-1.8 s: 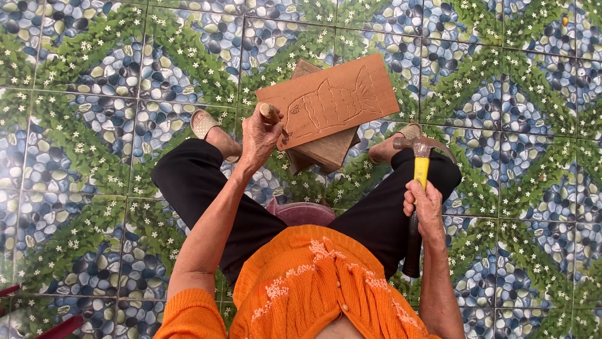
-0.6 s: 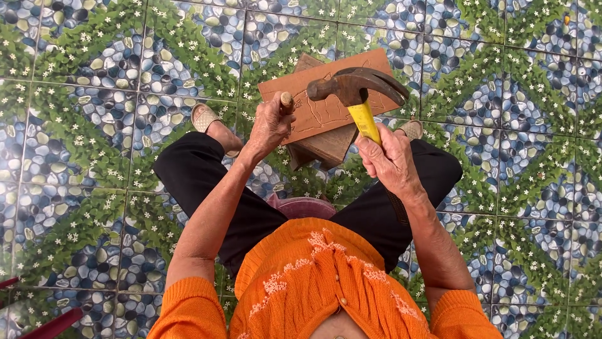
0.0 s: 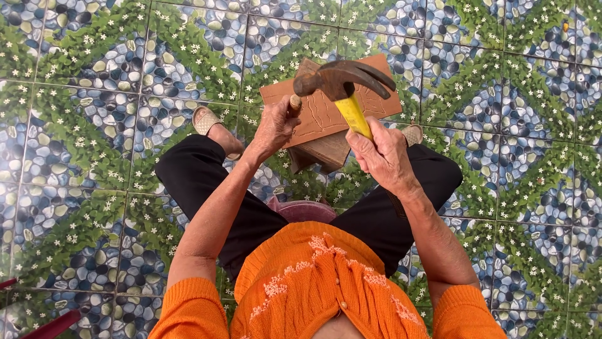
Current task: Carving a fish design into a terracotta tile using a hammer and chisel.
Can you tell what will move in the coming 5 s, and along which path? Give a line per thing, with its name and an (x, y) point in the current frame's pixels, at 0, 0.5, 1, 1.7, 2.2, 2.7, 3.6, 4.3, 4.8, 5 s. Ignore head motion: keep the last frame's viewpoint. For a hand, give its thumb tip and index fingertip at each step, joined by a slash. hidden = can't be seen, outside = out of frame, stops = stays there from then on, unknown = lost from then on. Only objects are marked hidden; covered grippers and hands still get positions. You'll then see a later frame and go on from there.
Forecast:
claw hammer with yellow and black handle: (353, 115) (334, 115) (348, 101) (365, 105) (381, 123) (374, 127) (374, 133) (375, 135) (423, 105) (416, 114)
wooden-handled chisel: (293, 107) (294, 110) (296, 109) (297, 107) (307, 115) (308, 117) (313, 119) (314, 117) (238, 102) (246, 146)
left hand: (300, 121)/(293, 113) (301, 120)/(295, 119) (299, 118)/(294, 115) (301, 120)/(299, 109) (304, 126)/(306, 119) (305, 127)/(307, 120) (313, 130)/(311, 122) (315, 132)/(313, 126) (253, 102)/(243, 93) (249, 134)/(246, 134)
right hand: (351, 133)/(352, 147) (340, 135)/(344, 145) (354, 120)/(352, 132) (365, 124)/(364, 136) (378, 141)/(371, 150) (371, 145)/(365, 153) (371, 151)/(365, 159) (368, 149)/(364, 159) (405, 107)/(403, 116) (402, 110)/(401, 114)

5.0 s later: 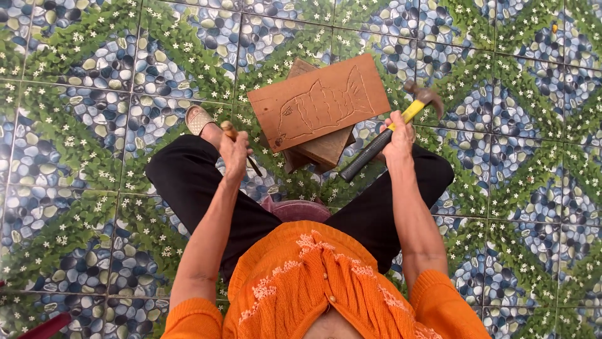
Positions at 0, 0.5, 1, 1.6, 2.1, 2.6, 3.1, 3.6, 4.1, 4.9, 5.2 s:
claw hammer with yellow and black handle: (409, 114) (394, 118) (393, 139) (409, 153) (436, 161) (431, 156) (425, 151) (414, 144) stops
wooden-handled chisel: (240, 146) (259, 123) (260, 100) (221, 98) (255, 133) (244, 142) (243, 144) (238, 142) (246, 143) (241, 150) (241, 152)
left hand: (243, 134)/(240, 134) (263, 128)/(259, 121) (263, 108)/(259, 99) (229, 97)/(216, 90) (262, 134)/(257, 127) (249, 139)/(237, 135) (245, 141)/(232, 137) (243, 138)/(230, 140) (248, 138)/(241, 138) (240, 155)/(235, 152) (241, 157)/(236, 153)
right hand: (395, 110)/(394, 114) (375, 113)/(384, 117) (371, 129)/(381, 135) (387, 147)/(393, 152) (420, 168)/(420, 173) (415, 162)/(416, 168) (410, 159)/(414, 168) (400, 153)/(404, 162) stops

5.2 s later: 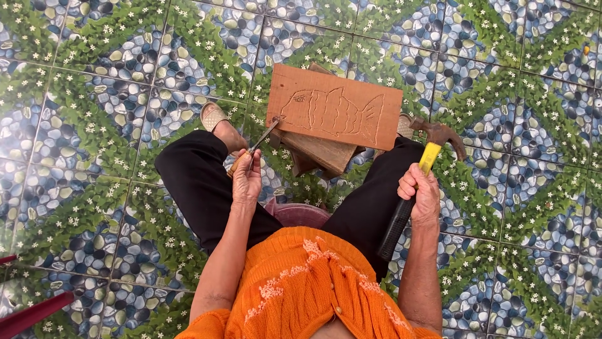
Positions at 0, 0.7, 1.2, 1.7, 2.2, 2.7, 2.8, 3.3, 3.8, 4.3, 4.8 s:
claw hammer with yellow and black handle: (429, 159) (428, 159) (427, 160) (427, 160) (401, 162) (405, 163) (406, 162) (396, 162) (370, 168) (311, 180) (305, 181)
wooden-handled chisel: (250, 151) (251, 144) (264, 143) (273, 149) (269, 139) (246, 128) (247, 128) (254, 130) (265, 130) (276, 131) (276, 131)
left hand: (249, 156)/(245, 151) (254, 145)/(244, 136) (270, 143)/(262, 137) (280, 150)/(272, 145) (277, 140)/(270, 133) (247, 122)/(241, 121) (248, 122)/(243, 121) (260, 124)/(252, 123) (276, 130)/(265, 125) (288, 129)/(279, 126) (286, 128)/(278, 124)
right hand: (412, 166)/(415, 175) (413, 167)/(414, 175) (412, 167)/(415, 176) (412, 167)/(414, 176) (388, 169)/(389, 173) (392, 170)/(392, 174) (391, 170)/(392, 174) (382, 171)/(382, 175) (359, 179)/(360, 185) (308, 185)/(312, 181) (303, 189)/(308, 182)

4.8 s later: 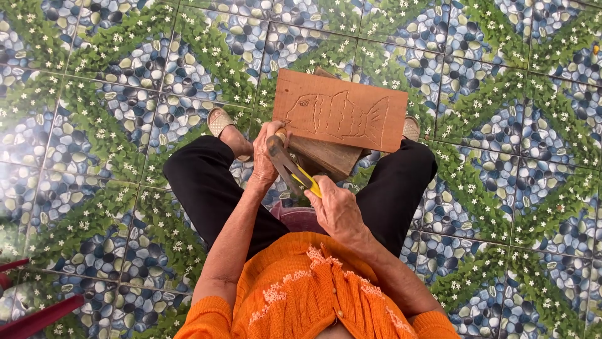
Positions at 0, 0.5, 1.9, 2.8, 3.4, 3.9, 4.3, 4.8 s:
claw hammer with yellow and black handle: (310, 184) (331, 194) (432, 132) (427, 132) (446, 148) (451, 149) (451, 148) (419, 156)
wooden-handled chisel: (281, 134) (281, 134) (244, 118) (263, 147) (268, 148) (271, 148) (272, 149) (277, 148)
terracotta tile with carved fish: (340, 110) (340, 110) (340, 110) (340, 123) stops
left hand: (292, 131)/(283, 127) (292, 136)/(285, 130) (235, 113)/(236, 120) (265, 141)/(260, 141) (277, 147)/(270, 140) (281, 147)/(275, 140) (283, 147)/(277, 142) (288, 149)/(282, 142)
right hand: (309, 191)/(313, 184) (318, 190)/(321, 183) (416, 133)/(417, 128) (414, 134)/(414, 133) (445, 149)/(432, 156) (447, 151)/(435, 157) (447, 151)/(435, 158) (410, 163)/(405, 175)

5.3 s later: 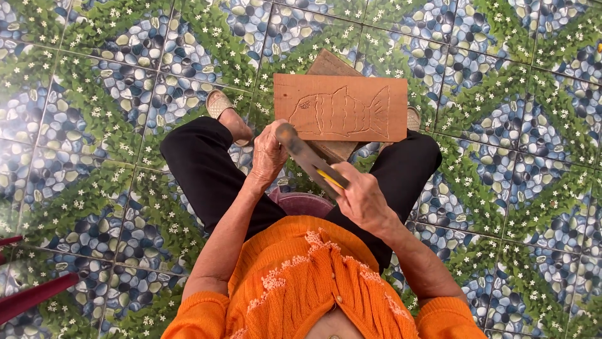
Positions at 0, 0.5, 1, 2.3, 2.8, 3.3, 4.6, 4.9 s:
claw hammer with yellow and black handle: (333, 181) (346, 170) (398, 125) (415, 128) (416, 139) (413, 138) (411, 140) (408, 140)
wooden-handled chisel: (278, 131) (279, 131) (268, 138) hidden (303, 149) (280, 133) (287, 136) (287, 137)
left hand: (289, 132)/(287, 128) (289, 128)/(280, 128) (269, 127)/(264, 129) unknown
right hand: (334, 179)/(331, 172) (338, 180)/(333, 173) (387, 130)/(379, 136) (403, 136)/(399, 146) (405, 148)/(401, 155) (403, 147)/(398, 153) stops

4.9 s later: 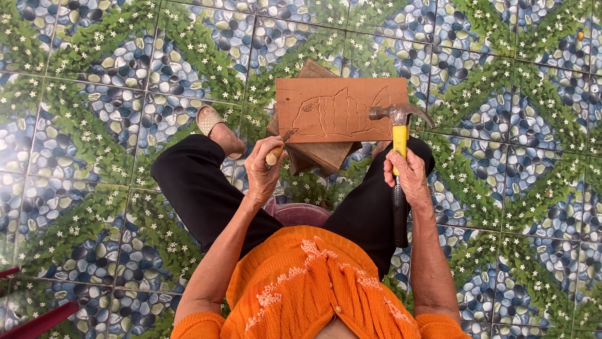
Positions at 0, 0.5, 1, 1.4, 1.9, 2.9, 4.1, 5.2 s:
claw hammer with yellow and black handle: (399, 143) (399, 143) (384, 152) (339, 184) (344, 181) (324, 170) (350, 158) (346, 186)
wooden-handled chisel: (278, 150) (280, 151) (281, 147) (284, 151) (286, 147) (288, 140) (283, 141) hidden
left hand: (287, 151)/(282, 144) (288, 151)/(284, 144) (289, 149)/(285, 139) (289, 147)/(289, 139) (293, 144)/(291, 139) (301, 141)/(297, 132) (293, 142)/(290, 132) (295, 142)/(298, 134)
right hand: (390, 151)/(386, 158) (389, 152)/(386, 159) (375, 160)/(374, 174) (335, 179)/(337, 174) (341, 184)/(346, 186) (330, 178)/(334, 171) (344, 166)/(350, 157) (348, 188)/(349, 186)

